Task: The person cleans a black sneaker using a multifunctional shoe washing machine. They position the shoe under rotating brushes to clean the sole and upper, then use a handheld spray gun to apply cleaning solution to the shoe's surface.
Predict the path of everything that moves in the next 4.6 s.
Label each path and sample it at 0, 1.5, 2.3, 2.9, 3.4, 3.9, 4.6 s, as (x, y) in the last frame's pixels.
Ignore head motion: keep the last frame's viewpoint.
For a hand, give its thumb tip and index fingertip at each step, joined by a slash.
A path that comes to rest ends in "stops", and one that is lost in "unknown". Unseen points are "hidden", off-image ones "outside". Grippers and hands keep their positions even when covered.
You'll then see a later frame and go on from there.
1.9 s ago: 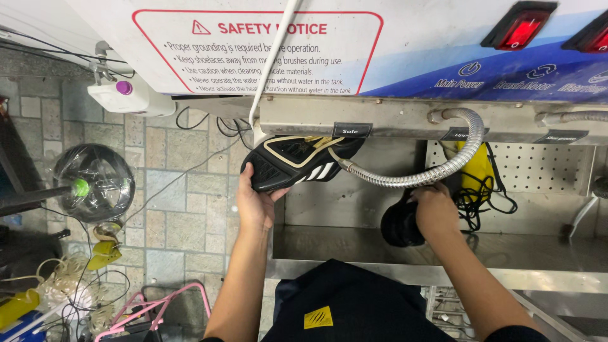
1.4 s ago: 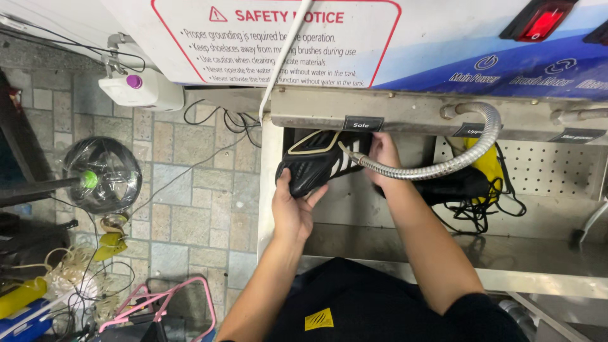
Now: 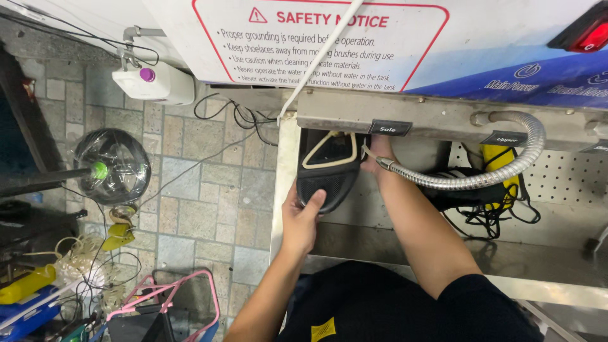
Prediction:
black sneaker with white stripes and cream sole pattern: (330, 166) (339, 172) (325, 235) (254, 315) outside (58, 339) (221, 294)
blue spray gun with white tank: hidden hidden hidden hidden hidden outside (402, 303)
left hand: (322, 190)/(314, 167) (338, 217)/(314, 177) (328, 283)/(287, 231) (276, 335)/(213, 324) outside outside (241, 323)/(180, 300)
right hand: (374, 114)/(351, 116) (370, 126)/(357, 122) (605, 86)/outside (513, 12)/outside outside outside (387, 322)/(398, 310)

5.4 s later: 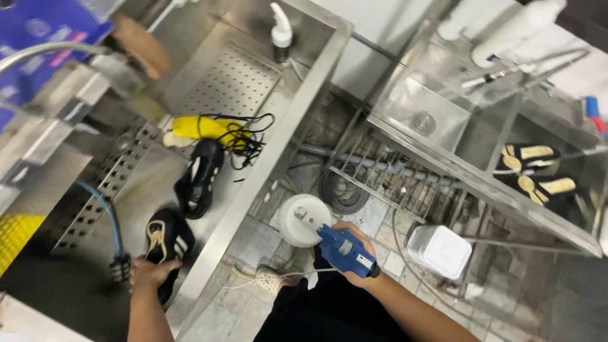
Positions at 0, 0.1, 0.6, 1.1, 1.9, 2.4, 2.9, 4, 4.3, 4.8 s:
black sneaker with white stripes and cream sole pattern: (167, 249) (173, 254) hidden hidden hidden (240, 213) (192, 231) outside outside outside
blue spray gun with white tank: (331, 239) (349, 230) (385, 209) (412, 226) (400, 225) (383, 211) (343, 175) (173, 280) (154, 328) (146, 337)
left hand: (180, 266)/(136, 260) (183, 260)/(146, 261) (501, 106)/(502, 103) (514, 90)/(517, 82) (414, 169)/(408, 165) (417, 115)/(417, 102) (179, 222)/(156, 221) outside outside outside
right hand: (327, 254)/(329, 231) (347, 247)/(349, 226) (388, 228)/(390, 207) (408, 224)/(404, 215) (411, 242)/(406, 226) (396, 231)/(392, 207) (340, 200)/(339, 187) (209, 284)/(200, 282) (191, 324)/(169, 313) (182, 335)/(163, 322)

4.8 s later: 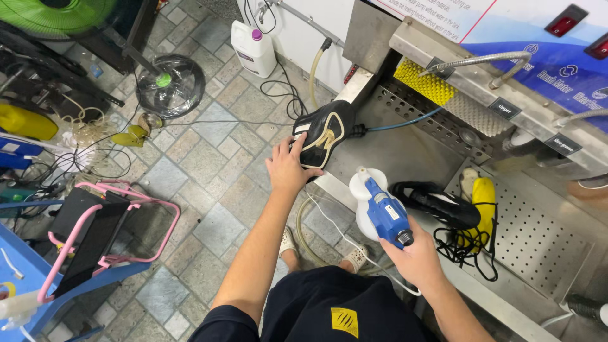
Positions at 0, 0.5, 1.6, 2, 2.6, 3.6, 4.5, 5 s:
blue spray gun with white tank: (382, 210) (375, 211) (373, 204) (371, 207) stops
right hand: (382, 240)/(390, 223) (378, 241)/(388, 221) (375, 233)/(383, 214) (372, 236)/(380, 211) (371, 237)/(378, 214) stops

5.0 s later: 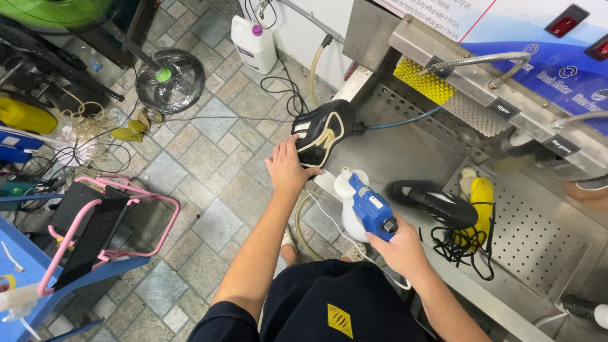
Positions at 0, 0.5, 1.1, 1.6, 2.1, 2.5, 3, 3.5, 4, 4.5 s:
left hand: (322, 176)/(295, 137) (321, 176)/(295, 137) (321, 175)/(295, 136) (321, 175)/(295, 137) (321, 175)/(295, 137) (305, 166)/(302, 141) stops

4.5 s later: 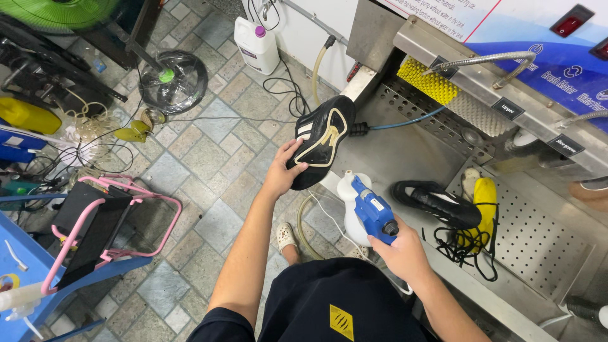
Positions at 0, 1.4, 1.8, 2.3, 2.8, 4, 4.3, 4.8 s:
blue spray gun with white tank: (368, 210) (367, 205) (367, 205) (363, 205) (363, 206) (355, 210) stops
right hand: (371, 238)/(376, 216) (368, 234)/(373, 213) (368, 232)/(373, 213) (365, 233)/(368, 214) (364, 234)/(369, 216) (360, 238)/(365, 217) (359, 237)/(364, 214) (358, 236)/(364, 210)

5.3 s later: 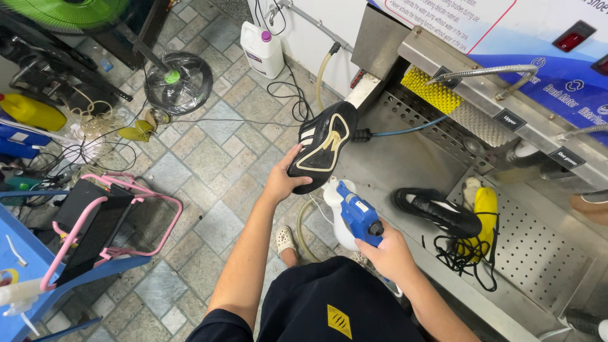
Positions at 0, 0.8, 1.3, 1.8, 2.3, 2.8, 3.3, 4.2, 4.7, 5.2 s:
right hand: (358, 243)/(365, 219) (356, 239)/(360, 219) (353, 244)/(358, 222) (351, 247)/(356, 225) (359, 249)/(367, 227) (366, 245)/(370, 233) (364, 239)/(368, 228) (361, 238)/(366, 225) stops

